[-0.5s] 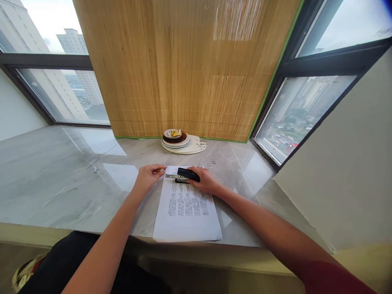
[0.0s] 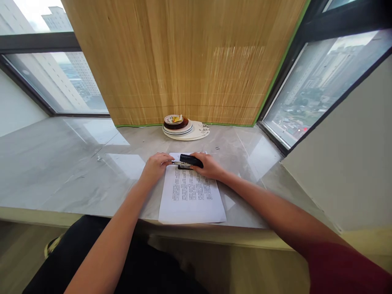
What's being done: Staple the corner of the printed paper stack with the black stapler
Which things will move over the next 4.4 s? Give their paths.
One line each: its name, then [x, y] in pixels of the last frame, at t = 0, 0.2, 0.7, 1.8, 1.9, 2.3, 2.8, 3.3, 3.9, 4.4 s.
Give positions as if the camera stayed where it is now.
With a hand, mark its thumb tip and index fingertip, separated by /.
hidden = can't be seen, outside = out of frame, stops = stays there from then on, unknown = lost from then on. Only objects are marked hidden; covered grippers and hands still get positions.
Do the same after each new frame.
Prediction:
black stapler: [190, 162] [190, 161] [190, 161] [195, 160] [203, 153] [230, 164] [218, 169] [216, 173] stops
printed paper stack: [192, 189] [192, 189] [192, 189] [192, 189] [192, 189] [189, 181] stops
left hand: [170, 162]/[176, 161] [172, 163]/[177, 161] [174, 163]/[177, 161] [183, 165]/[177, 161] [187, 170]/[184, 165] [193, 186]/[194, 172] [198, 193]/[204, 179] [198, 199]/[209, 191] stops
right hand: [191, 167]/[188, 158] [191, 167]/[188, 158] [191, 167]/[189, 159] [195, 166]/[192, 157] [201, 159]/[200, 151] [232, 169]/[223, 162] [220, 179]/[211, 170] [211, 180]/[214, 179] stops

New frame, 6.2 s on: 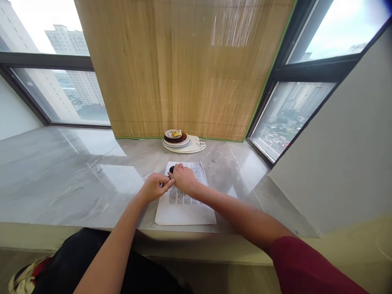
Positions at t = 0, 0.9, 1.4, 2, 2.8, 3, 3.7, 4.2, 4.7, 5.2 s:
black stapler: [173, 171] [195, 185] [195, 185] [175, 182] [181, 176] stops
printed paper stack: [186, 196] [205, 203] [145, 201] [178, 202] [186, 199] stops
left hand: [176, 181]/[164, 192] [171, 175]/[165, 188] [131, 159]/[129, 176] [169, 182]/[168, 171] [171, 189]/[172, 179] [170, 185]/[171, 179] [170, 186]/[170, 181] [170, 186]/[169, 182] [170, 186]/[169, 182] [162, 168]/[164, 167]
right hand: [166, 173]/[169, 174] [189, 168]/[193, 160] [145, 166]/[151, 157] [180, 162]/[181, 158] [188, 176]/[186, 170] [188, 173]/[185, 169] [195, 168]/[200, 175] [194, 169]/[202, 173] [194, 169]/[201, 174] [182, 181]/[179, 173]

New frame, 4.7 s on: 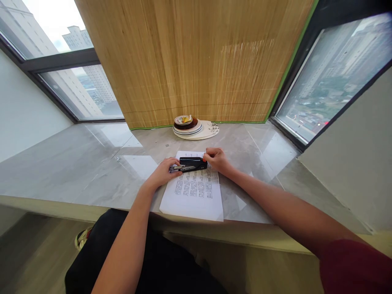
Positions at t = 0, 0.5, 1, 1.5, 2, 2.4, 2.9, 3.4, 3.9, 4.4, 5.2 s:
black stapler: [192, 164] [192, 164] [187, 162] [188, 162] [188, 160] [196, 154] [196, 162] [195, 162] [197, 160] stops
left hand: [182, 172]/[180, 169] [173, 156]/[174, 155] [171, 170]/[178, 158] [170, 168]/[177, 154] [171, 159]/[176, 154] [169, 164]/[175, 154] [164, 156]/[166, 149] [185, 166]/[187, 157] [188, 176]/[193, 161] stops
right hand: [205, 156]/[214, 160] [193, 168]/[190, 160] [193, 171]/[185, 172] [193, 173]/[186, 174] [194, 171]/[187, 173] [198, 157]/[194, 154] [198, 166]/[197, 159] [191, 170]/[189, 160] [187, 175]/[183, 174] [188, 180]/[184, 177] [188, 177]/[185, 177]

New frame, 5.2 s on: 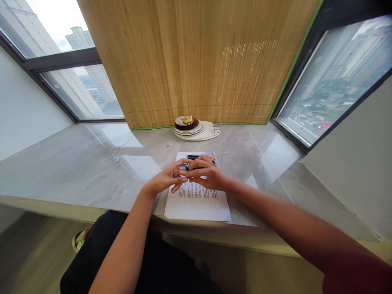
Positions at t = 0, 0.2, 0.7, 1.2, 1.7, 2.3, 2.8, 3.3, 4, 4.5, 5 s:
strip of staples: hidden hidden [178, 161] [162, 158] [162, 157] hidden hidden [176, 159] [181, 163] [178, 167] hidden
left hand: [189, 180]/[195, 162] [190, 179]/[195, 163] [183, 164]/[182, 158] [169, 159]/[164, 157] [167, 160]/[165, 158] [166, 152]/[170, 151] [159, 148]/[165, 146] [181, 160]/[181, 156] [183, 166]/[185, 163] [177, 168]/[181, 167] [185, 164]/[184, 162]
right hand: [189, 178]/[186, 178] [189, 177]/[186, 177] [215, 142]/[214, 139] [224, 147]/[223, 147] [229, 141]/[226, 144] [224, 141]/[222, 147] [209, 147]/[209, 156] [207, 148]/[207, 155] [207, 148]/[208, 156] [199, 166]/[195, 158] [195, 168]/[192, 158]

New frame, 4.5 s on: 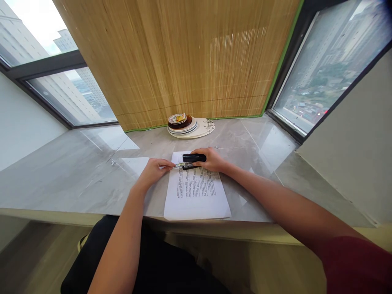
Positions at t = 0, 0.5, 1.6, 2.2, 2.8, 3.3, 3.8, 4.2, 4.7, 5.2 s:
black stapler: [194, 160] [190, 162] [225, 170] [222, 172] [219, 170] [217, 171] [216, 171] [216, 172] [209, 174] [225, 169]
printed paper stack: [195, 186] [195, 186] [191, 184] stops
left hand: [172, 168]/[176, 166] [179, 163]/[178, 162] [198, 184]/[197, 169] [195, 179]/[193, 166] [199, 195]/[209, 187] [199, 197]/[212, 186] [199, 198]/[212, 185] [199, 198]/[212, 185] [199, 199]/[211, 184] [199, 199]/[211, 179]
right hand: [193, 165]/[189, 156] [188, 167]/[185, 157] [224, 177]/[215, 168] [223, 181]/[213, 171] [216, 177]/[208, 170] [214, 175]/[210, 174] [213, 175]/[211, 176] [214, 175]/[212, 176] [214, 177]/[214, 178] [225, 174]/[227, 170]

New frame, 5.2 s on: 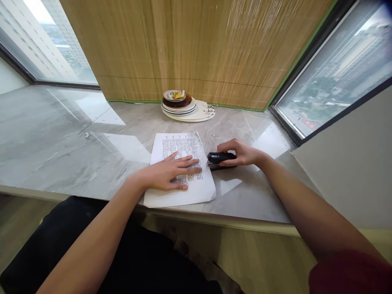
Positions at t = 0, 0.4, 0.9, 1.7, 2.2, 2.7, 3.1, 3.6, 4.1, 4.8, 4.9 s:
left hand: [188, 189]/[204, 169] [187, 189]/[202, 168] [188, 189]/[202, 170] [189, 176]/[198, 165] [189, 175]/[197, 172] [189, 175]/[191, 176] [189, 176]/[195, 176] [188, 176]/[193, 178] stops

